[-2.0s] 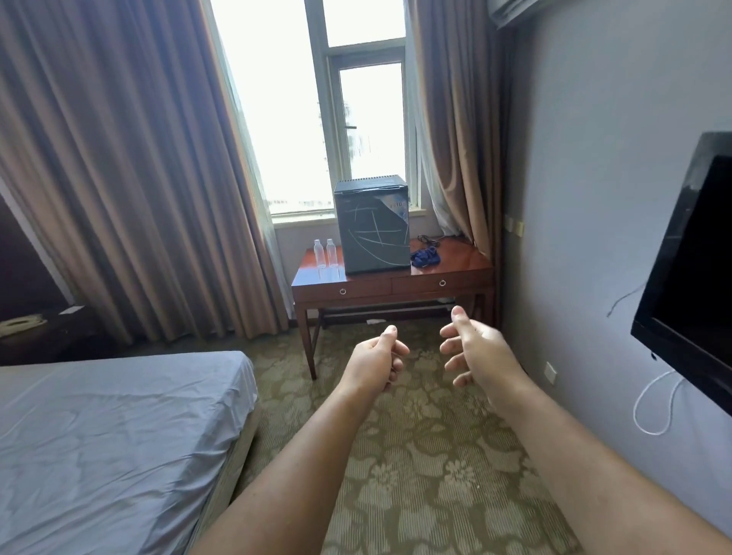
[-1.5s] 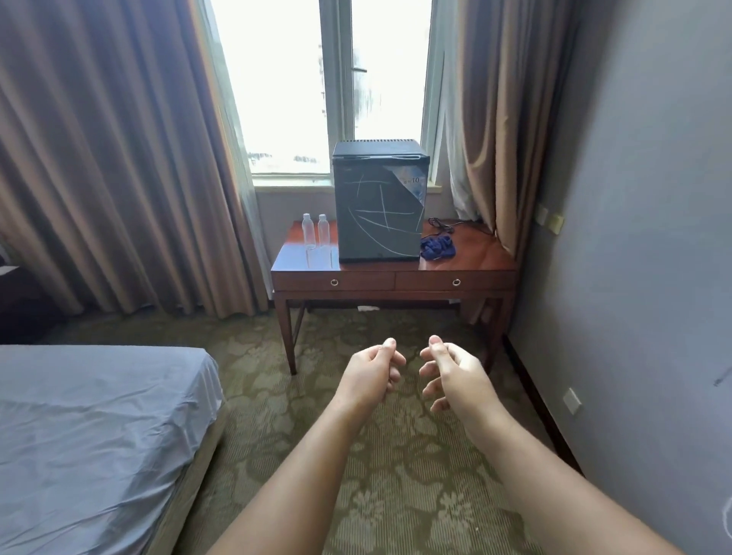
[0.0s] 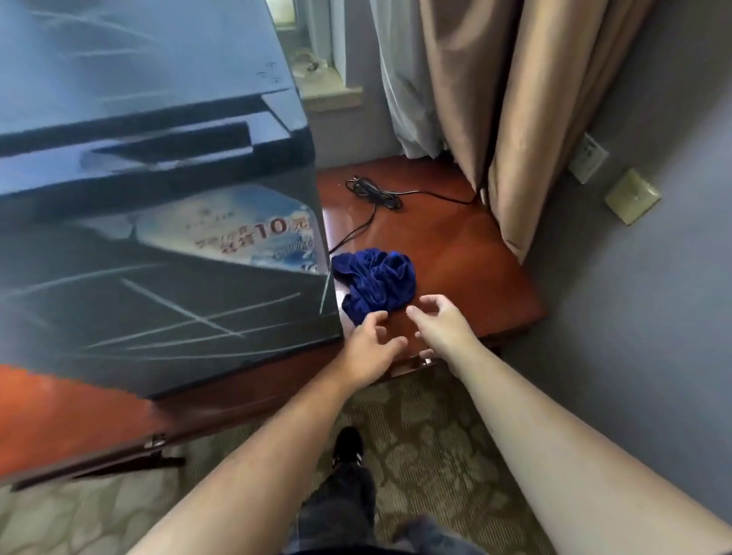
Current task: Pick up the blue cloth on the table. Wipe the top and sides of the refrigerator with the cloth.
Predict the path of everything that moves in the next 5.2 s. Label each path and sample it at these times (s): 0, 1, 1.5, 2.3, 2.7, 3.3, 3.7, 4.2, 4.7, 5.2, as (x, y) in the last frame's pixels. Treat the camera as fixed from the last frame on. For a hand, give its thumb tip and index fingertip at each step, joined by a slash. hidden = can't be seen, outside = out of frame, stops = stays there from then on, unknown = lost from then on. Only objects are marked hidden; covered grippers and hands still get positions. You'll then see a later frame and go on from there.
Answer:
blue cloth: (374, 281) (392, 262) (427, 245) (248, 259) hidden (26, 100) outside outside outside (31, 102)
left hand: (405, 335)/(386, 310) (398, 277)/(393, 255) (422, 281)/(414, 225) (260, 308)/(282, 310) outside outside outside outside outside outside/(10, 79)
right hand: (408, 304)/(416, 297) (403, 250)/(402, 260) (425, 242)/(423, 236) outside unknown

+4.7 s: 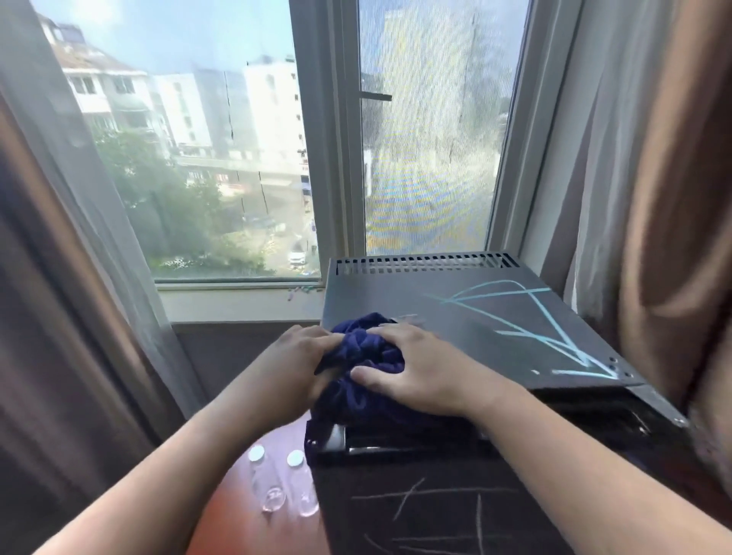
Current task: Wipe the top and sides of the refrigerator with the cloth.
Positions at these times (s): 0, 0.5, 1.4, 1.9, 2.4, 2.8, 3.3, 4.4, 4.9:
blue cloth: (360, 368) (494, 379) (499, 268) (494, 269) (515, 314) (500, 336) (429, 282) (446, 314) (513, 373)
left hand: (345, 368)/(356, 357) (476, 364)/(472, 359) (476, 262)/(482, 261) (472, 261)/(475, 262) (490, 317)/(489, 316) (483, 344)/(476, 343) (413, 279)/(410, 283) (426, 325)/(422, 319) (527, 405)/(481, 347)
right hand: (355, 373)/(358, 347) (502, 368)/(484, 342) (504, 258)/(504, 260) (503, 260)/(499, 264) (518, 311)/(505, 298) (500, 352)/(485, 317) (422, 283)/(428, 273) (446, 323)/(443, 310) (512, 380)/(493, 352)

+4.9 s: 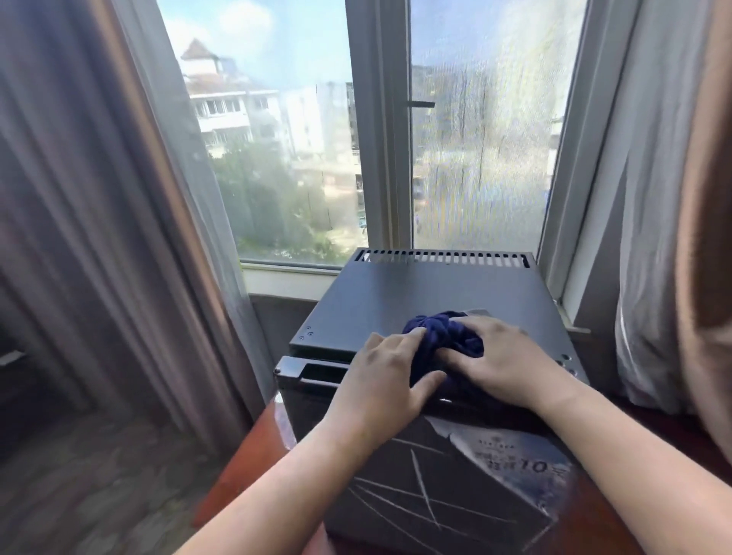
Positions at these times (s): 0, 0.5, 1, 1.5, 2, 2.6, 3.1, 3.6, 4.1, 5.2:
blue cloth: (444, 347) (426, 353) (335, 352) (373, 355) (490, 378) (534, 407) (507, 418) (361, 428) (324, 454) (514, 552)
left hand: (443, 372)/(423, 322) (409, 371)/(401, 329) (318, 374)/(316, 332) (355, 385)/(354, 340) (459, 404)/(458, 348) (506, 466)/(495, 395) (472, 510)/(465, 424) (326, 463)/(339, 437) (316, 457)/(316, 451) (488, 531)/(493, 535)
right hand: (438, 351)/(435, 328) (413, 356)/(419, 331) (322, 354)/(349, 323) (367, 373)/(397, 330) (499, 384)/(566, 351) (552, 443)/(611, 406) (520, 466)/(544, 437) (367, 467)/(379, 422) (348, 481)/(357, 447) outside/(538, 529)

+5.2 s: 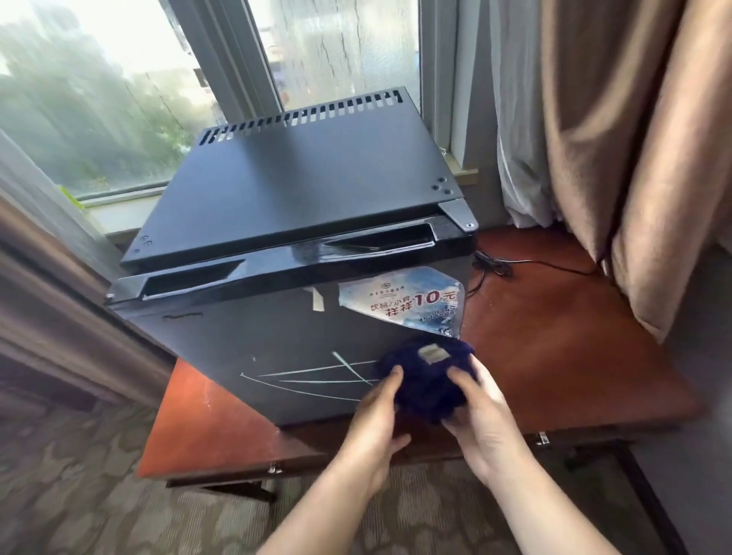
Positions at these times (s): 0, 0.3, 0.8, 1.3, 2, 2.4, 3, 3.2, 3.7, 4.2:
blue cloth: (427, 375) (421, 378) (459, 353) (414, 394) (201, 385) (338, 377) (450, 392) (440, 394) (298, 406) (290, 403)
left hand: (401, 368)/(408, 370) (400, 379)/(405, 380) (442, 383)/(447, 376) (378, 399)/(380, 393) (174, 396)/(195, 381) (317, 381)/(318, 367) (404, 399)/(403, 398) (387, 401)/(389, 407) (266, 420)/(275, 420) (260, 413)/(262, 404)
right hand: (442, 373)/(445, 350) (439, 381)/(455, 355) (476, 353)/(476, 315) (416, 387)/(425, 370) (187, 395)/(199, 364) (352, 370)/(381, 364) (470, 365)/(461, 368) (464, 384)/(454, 379) (306, 404)/(300, 402) (307, 400)/(296, 402)

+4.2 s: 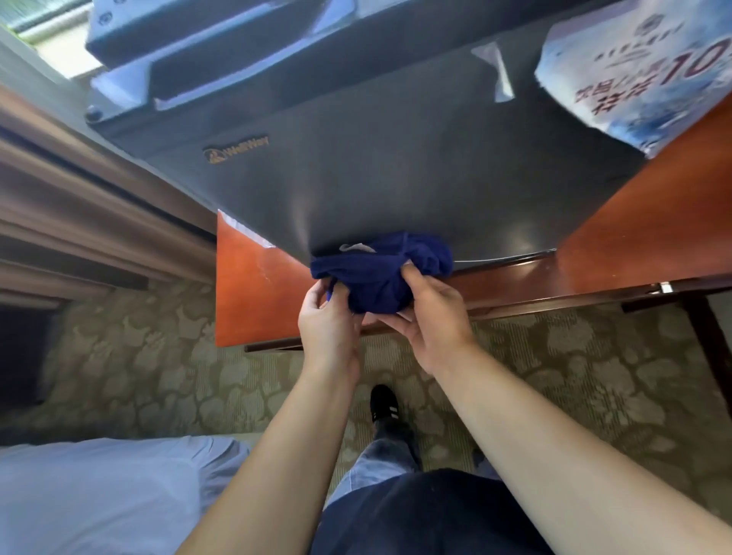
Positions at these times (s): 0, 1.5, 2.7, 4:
blue cloth: (380, 270) (331, 288) (617, 217) (571, 270)
left hand: (345, 283)/(343, 273) (295, 283)/(312, 277) (584, 245)/(583, 236) (532, 271)/(501, 270)
right hand: (402, 265)/(387, 268) (350, 280)/(341, 293) (616, 224)/(607, 221) (576, 260)/(589, 254)

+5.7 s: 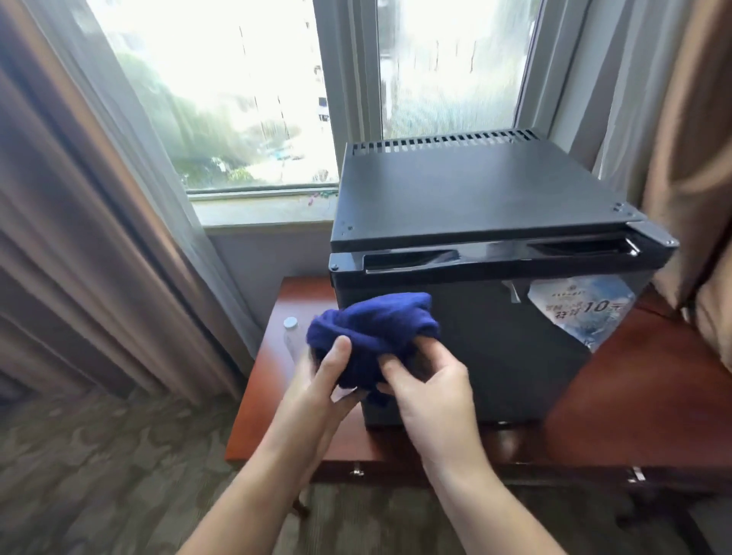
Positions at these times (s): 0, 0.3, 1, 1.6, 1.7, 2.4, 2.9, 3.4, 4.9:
blue cloth: (372, 338) (338, 323) (321, 372) (248, 446) (238, 432) (284, 399) (319, 395) (324, 398) (334, 360)
clear plastic bottle with white cap: (320, 343) (320, 343) (320, 343) (320, 343) (320, 343) (305, 338) (318, 322) (297, 310) (278, 290)
left hand: (352, 345)/(347, 315) (343, 339)/(327, 293) (312, 383)/(322, 365) (235, 450)/(259, 431) (227, 441)/(245, 424) (292, 326)/(309, 322) (309, 307)/(323, 310) (292, 300)/(303, 307) (330, 344)/(337, 354)
right hand: (377, 359)/(376, 339) (343, 359)/(350, 324) (314, 383)/(340, 369) (257, 445)/(252, 444) (252, 438)/(253, 428) (290, 405)/(305, 398) (317, 404)/(334, 401) (317, 404)/(331, 405) (337, 363)/(353, 364)

